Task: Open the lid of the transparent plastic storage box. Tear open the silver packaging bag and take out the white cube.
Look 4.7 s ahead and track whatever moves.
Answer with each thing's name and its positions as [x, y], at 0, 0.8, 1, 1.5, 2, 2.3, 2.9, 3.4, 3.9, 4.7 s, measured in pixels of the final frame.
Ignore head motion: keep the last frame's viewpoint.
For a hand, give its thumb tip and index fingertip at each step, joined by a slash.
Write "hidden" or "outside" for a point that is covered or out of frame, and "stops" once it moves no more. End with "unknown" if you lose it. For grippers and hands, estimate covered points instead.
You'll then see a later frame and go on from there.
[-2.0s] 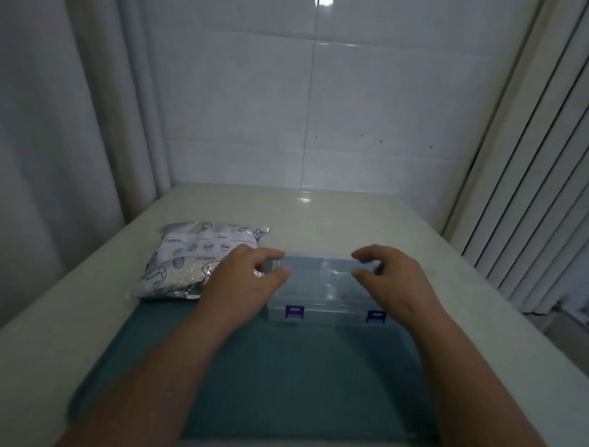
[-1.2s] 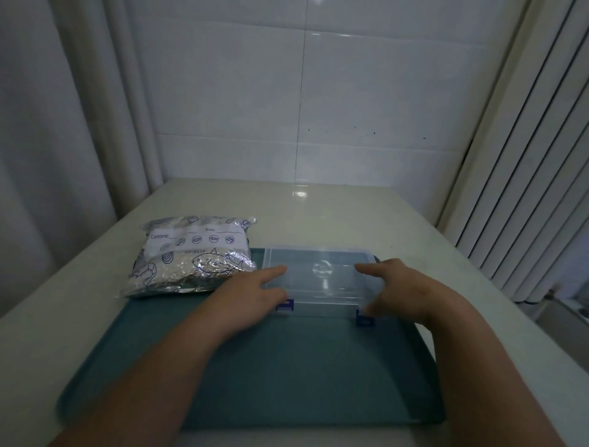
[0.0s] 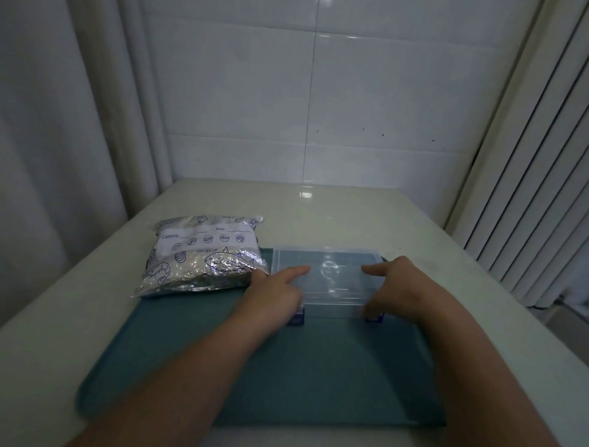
silver packaging bag: [203, 254] [203, 254] [203, 254] [203, 254] [203, 254] [203, 254] [205, 253] [241, 210] [233, 220] [305, 245]
left hand: [290, 296]/[315, 261] [283, 272]/[290, 255] [284, 253]/[290, 239] [285, 272]/[285, 221] [283, 282]/[280, 285] [274, 273]/[282, 266] [244, 279]/[243, 227] [212, 220]/[215, 187] [193, 218]/[213, 210] [252, 256]/[250, 230]
right hand: [360, 314]/[362, 264] [391, 232]/[392, 262] [407, 228]/[400, 255] [380, 242]/[373, 234] [338, 278]/[336, 272] [343, 271]/[339, 270] [299, 267]/[292, 265] [311, 248]/[304, 239] [337, 221]/[315, 222] [363, 212]/[365, 215]

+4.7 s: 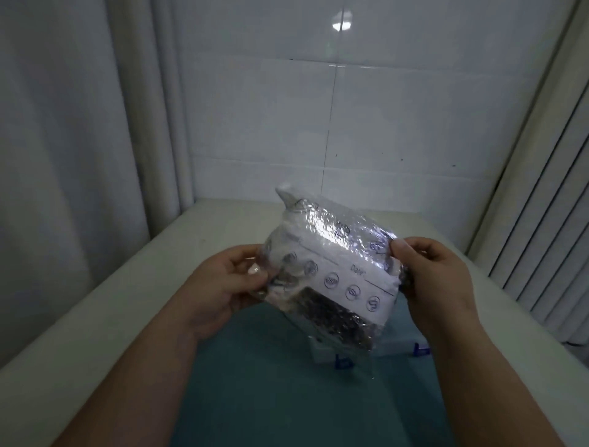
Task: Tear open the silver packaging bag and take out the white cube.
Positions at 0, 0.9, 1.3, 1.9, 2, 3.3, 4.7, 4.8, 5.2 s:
silver packaging bag: [331, 277] [328, 324] [309, 349] [301, 350] [299, 345] [249, 278] [262, 259] [265, 245] [252, 252]
left hand: [277, 286]/[275, 258] [263, 257]/[256, 260] [260, 255]/[262, 257] [252, 261]/[256, 263] [244, 258]/[247, 259] [185, 237]/[202, 231] [177, 219]/[188, 223] [162, 216]/[193, 230] [203, 236]/[235, 253]
right hand: [390, 243]/[392, 245] [373, 261]/[375, 256] [301, 238]/[300, 240] [285, 256]/[291, 263] [304, 257]/[306, 265] [360, 306]/[352, 302] [288, 275]/[305, 260] [290, 266]/[310, 248] [305, 262]/[293, 245]

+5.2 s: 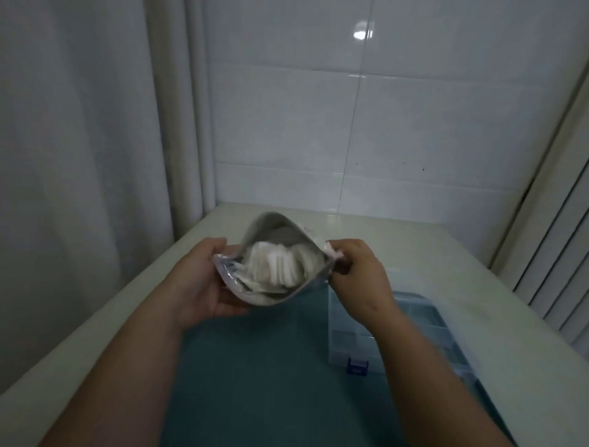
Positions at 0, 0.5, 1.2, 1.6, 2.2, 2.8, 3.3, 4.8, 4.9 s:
silver packaging bag: [278, 258] [291, 251] [272, 276] [273, 276] [274, 275] [273, 268] [281, 262] [277, 278] [279, 278]
stack of white square pads: hidden hidden hidden hidden hidden [259, 337] [260, 329] [261, 358] [259, 355]
loose pile of white square pads: hidden hidden hidden hidden hidden [291, 338] [295, 331] [300, 362] [299, 359]
left hand: [231, 241]/[260, 258] [244, 275]/[243, 256] [238, 244]/[245, 243] [239, 238]/[243, 236] [249, 251]/[244, 249] [248, 254]/[241, 248] [244, 272]/[249, 266] [260, 270]/[256, 275] [262, 274]/[238, 270]
right hand: [328, 270]/[316, 253] [327, 244]/[331, 252] [296, 266]/[308, 253] [303, 251]/[305, 253] [286, 279]/[303, 257] [300, 265]/[309, 260] [318, 260]/[318, 282] [314, 273]/[306, 271] [310, 284]/[303, 286]

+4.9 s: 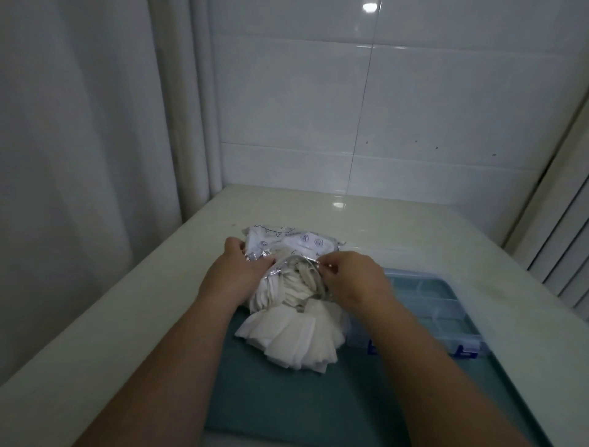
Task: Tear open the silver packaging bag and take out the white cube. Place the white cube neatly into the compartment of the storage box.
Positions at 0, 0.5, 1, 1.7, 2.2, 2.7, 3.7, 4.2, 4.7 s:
stack of white square pads: [274, 334] [274, 334] [274, 334] [271, 330] [272, 329] [285, 303] [312, 251] [325, 252] [328, 246]
left hand: [273, 252]/[248, 249] [296, 271]/[290, 264] [270, 269]/[282, 242] [295, 344]/[304, 304] [302, 333]/[269, 291] [273, 307]/[280, 279] [313, 253]/[313, 228] [312, 246]/[317, 219] [315, 226]/[303, 221]
right hand: [322, 262]/[314, 265] [363, 308]/[348, 292] [365, 302]/[349, 291] [315, 320]/[311, 300] [328, 291]/[317, 285] [328, 289]/[315, 285] [327, 256]/[331, 249] [334, 255]/[336, 247] [342, 246]/[342, 239]

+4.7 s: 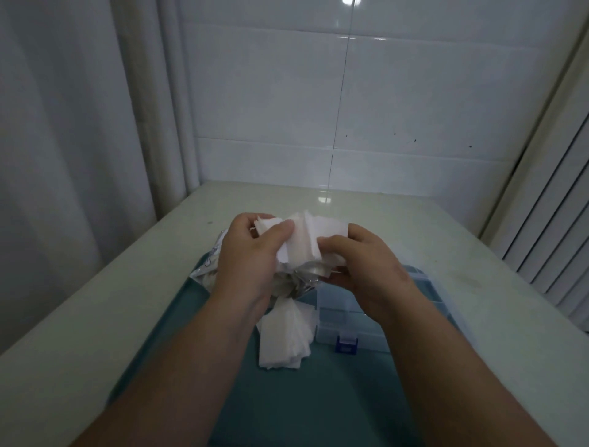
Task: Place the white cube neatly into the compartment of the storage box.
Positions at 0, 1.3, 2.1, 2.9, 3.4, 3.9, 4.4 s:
stack of white square pads: [302, 241] [324, 233] [329, 234] [324, 242] [326, 246] [328, 238] [327, 239]
left hand: [288, 221]/[276, 216] [296, 244]/[280, 213] [279, 232]/[273, 212] [303, 237]/[296, 216] [306, 245]/[295, 217] [300, 251]/[291, 220] [313, 247]/[303, 221]
right hand: [317, 241]/[318, 234] [343, 236]/[345, 217] [337, 231]/[348, 222] [316, 236]/[327, 222] [322, 245]/[327, 228] [327, 229]/[333, 217] [322, 225]/[337, 215]

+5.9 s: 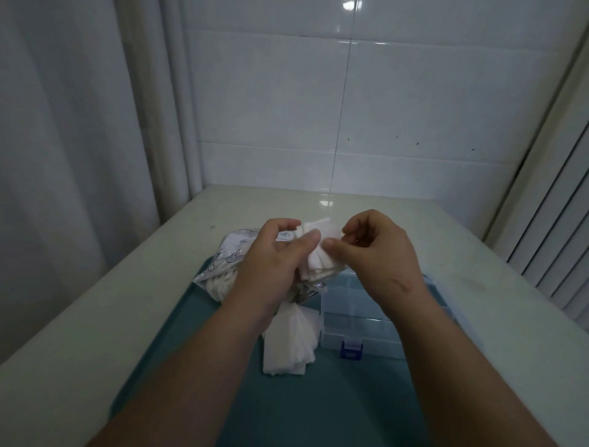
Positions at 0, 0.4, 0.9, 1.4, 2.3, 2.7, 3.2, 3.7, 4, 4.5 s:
stack of white square pads: [319, 249] [312, 247] [326, 263] [335, 295] [336, 286] [337, 299] [338, 304] [341, 307] [338, 301] [343, 247]
left hand: [314, 234]/[306, 223] [302, 257]/[295, 216] [312, 269]/[314, 227] [318, 262]/[335, 264] [319, 247]/[327, 265] [321, 263]/[329, 278] [323, 264]/[322, 284] [325, 265]/[324, 286] [318, 258]/[319, 282] [337, 246]/[321, 224]
right hand: [325, 237]/[342, 231] [321, 249]/[329, 229] [333, 274]/[335, 254] [335, 301]/[333, 276] [334, 301]/[337, 271] [330, 324]/[331, 298] [330, 324]/[331, 307] [336, 331]/[337, 313] [326, 317]/[333, 299] [347, 252]/[348, 249]

